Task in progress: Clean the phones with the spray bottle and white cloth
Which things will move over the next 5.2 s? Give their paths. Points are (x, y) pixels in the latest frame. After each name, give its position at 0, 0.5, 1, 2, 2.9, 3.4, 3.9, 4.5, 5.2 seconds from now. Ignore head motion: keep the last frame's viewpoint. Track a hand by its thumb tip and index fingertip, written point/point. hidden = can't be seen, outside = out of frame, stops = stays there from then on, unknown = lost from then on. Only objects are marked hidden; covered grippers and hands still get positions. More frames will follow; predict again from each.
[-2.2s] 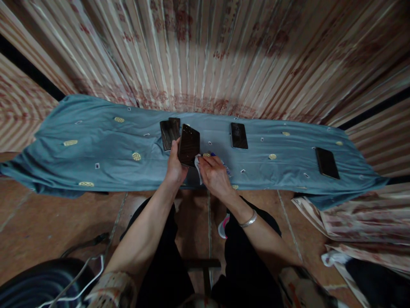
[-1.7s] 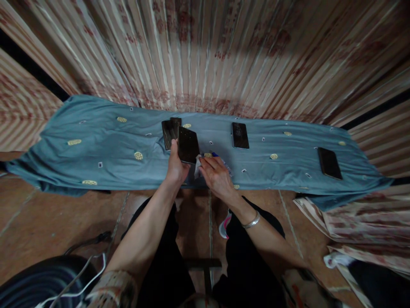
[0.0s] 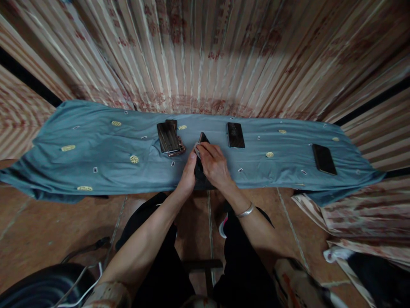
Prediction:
black smartphone: (202, 150) (208, 160) (205, 159) (198, 154) (183, 147) (185, 147) (194, 150) (200, 159) (201, 156)
white cloth: (197, 151) (212, 142) (215, 144) (210, 151) (193, 168) (187, 166) (186, 161) (200, 149) (209, 145)
left hand: (193, 151)/(199, 146) (208, 159)/(208, 149) (204, 156)/(206, 148) (193, 151)/(195, 144) (174, 143)/(178, 138) (169, 142)/(182, 140) (179, 144)/(191, 144) (194, 150)/(202, 147) (195, 150)/(201, 146)
right hand: (200, 154)/(193, 146) (215, 142)/(208, 135) (217, 143)/(211, 139) (211, 145)/(207, 146) (193, 164)/(189, 158) (189, 170)/(179, 163) (191, 167)/(180, 159) (204, 151)/(196, 142) (213, 148)/(206, 140)

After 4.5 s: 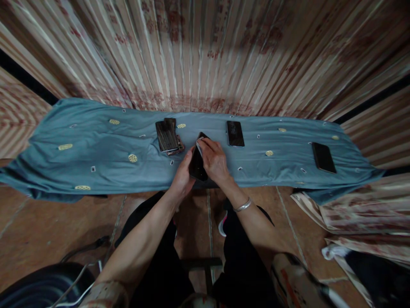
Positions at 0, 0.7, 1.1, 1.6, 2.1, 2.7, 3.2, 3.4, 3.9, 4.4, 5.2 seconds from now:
black smartphone: (199, 157) (201, 155) (195, 151) (189, 147) (191, 148) (186, 147) (191, 147) (193, 147) (194, 146) (199, 152) (194, 154)
white cloth: (199, 147) (208, 143) (202, 150) (188, 159) (184, 161) (191, 161) (189, 161) (187, 160) (187, 157) (195, 143) (204, 140)
left hand: (193, 149)/(201, 145) (194, 148)/(200, 145) (187, 145)/(193, 141) (179, 143)/(184, 141) (179, 143)/(187, 141) (174, 141)/(182, 139) (172, 138)/(188, 140) (175, 139)/(191, 140) (179, 144)/(195, 139) (188, 147)/(197, 145) (187, 149)/(192, 143)
right hand: (203, 149)/(195, 141) (213, 147)/(205, 139) (207, 154)/(198, 146) (191, 166)/(184, 158) (187, 171)/(179, 161) (193, 169)/(187, 161) (192, 171)/(184, 162) (191, 171)/(182, 162) (192, 168)/(180, 161) (199, 152)/(191, 143) (208, 141)/(199, 133)

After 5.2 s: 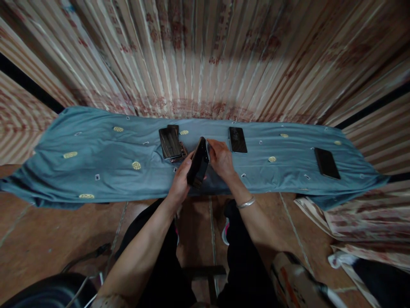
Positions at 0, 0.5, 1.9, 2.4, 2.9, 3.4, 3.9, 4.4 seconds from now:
black smartphone: (199, 162) (196, 157) (179, 153) (179, 153) (183, 154) (185, 152) (190, 150) (198, 163)
white cloth: (208, 147) (209, 150) (192, 174) (191, 170) (185, 169) (183, 166) (185, 158) (194, 147)
left hand: (192, 157)/(197, 151) (183, 152)/(192, 147) (164, 146)/(176, 146) (165, 146)/(177, 143) (171, 150)/(183, 145) (172, 149)/(185, 147) (179, 155)/(189, 149) (192, 159)/(197, 150)
right hand: (212, 148)/(203, 140) (211, 148)/(206, 141) (194, 176)/(188, 168) (191, 174)/(187, 167) (184, 173)/(179, 168) (183, 171)/(178, 167) (188, 164)/(182, 160) (196, 151)/(191, 148)

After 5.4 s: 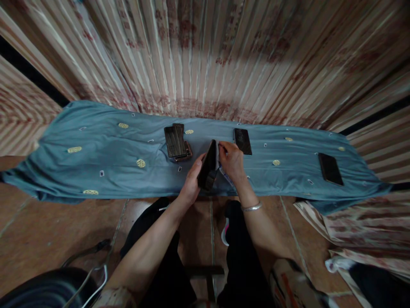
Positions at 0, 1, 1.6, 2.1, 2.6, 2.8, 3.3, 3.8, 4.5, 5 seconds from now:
black smartphone: (208, 165) (201, 158) (196, 155) (192, 154) (193, 154) (194, 154) (195, 154) (194, 153) (201, 151) (210, 167)
white cloth: (218, 156) (212, 157) (205, 168) (200, 180) (199, 177) (199, 176) (196, 177) (192, 173) (197, 168) (209, 154)
left hand: (201, 158)/(208, 154) (188, 150)/(199, 148) (182, 149)/(194, 146) (177, 148)/(188, 146) (178, 148)/(190, 147) (179, 148)/(192, 147) (178, 148)/(194, 144) (181, 151)/(193, 142) (191, 155)/(199, 149) (203, 160)/(207, 154)
right hand: (221, 147)/(214, 144) (217, 151)/(212, 149) (210, 161)/(206, 157) (205, 173)/(200, 167) (201, 180)/(200, 171) (201, 179)/(198, 173) (196, 177)/(193, 176) (193, 174)/(188, 172) (198, 161)/(194, 159) (211, 149)/(208, 148)

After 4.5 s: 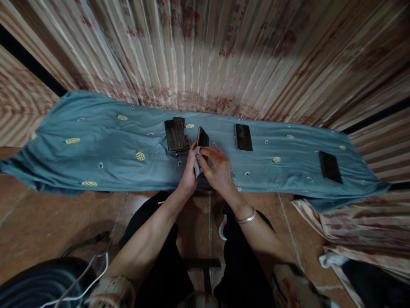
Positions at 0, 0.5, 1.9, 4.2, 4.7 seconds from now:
black smartphone: (202, 145) (210, 161) (199, 149) (209, 159) (209, 159)
white cloth: (197, 162) (209, 148) (229, 154) (237, 163) (236, 162)
left hand: (191, 149)/(200, 142) (204, 154)/(208, 148) (186, 147)/(195, 143) (198, 153)/(200, 153) (199, 153)/(201, 153)
right hand: (199, 155)/(194, 153) (212, 143)/(209, 142) (229, 148)/(230, 149) (232, 143)/(233, 148) (233, 141)/(231, 149)

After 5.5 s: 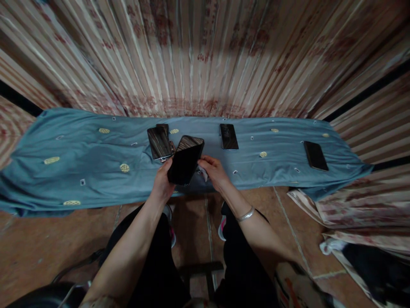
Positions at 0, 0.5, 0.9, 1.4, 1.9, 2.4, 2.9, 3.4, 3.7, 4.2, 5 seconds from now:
black smartphone: (186, 159) (184, 158) (179, 154) (182, 154) (178, 153) (182, 156) (185, 157) (188, 159) (202, 152) (209, 150) (200, 154)
white cloth: (202, 172) (199, 178) (189, 186) (190, 189) (195, 183) (200, 173) (202, 178) (205, 180) (216, 176) (223, 174) (219, 180)
dark blue phone case: hidden hidden hidden hidden hidden hidden hidden (185, 164) (184, 160) (188, 159) (185, 155)
right hand: (196, 160)/(197, 163) (190, 161)/(193, 169) (179, 173)/(179, 183) (180, 176)/(180, 184) (184, 174)/(184, 176) (192, 172)/(192, 168) (193, 168)/(192, 173) (194, 166)/(198, 172) (207, 159)/(214, 168) (216, 156)/(224, 166) (210, 163)/(214, 171)

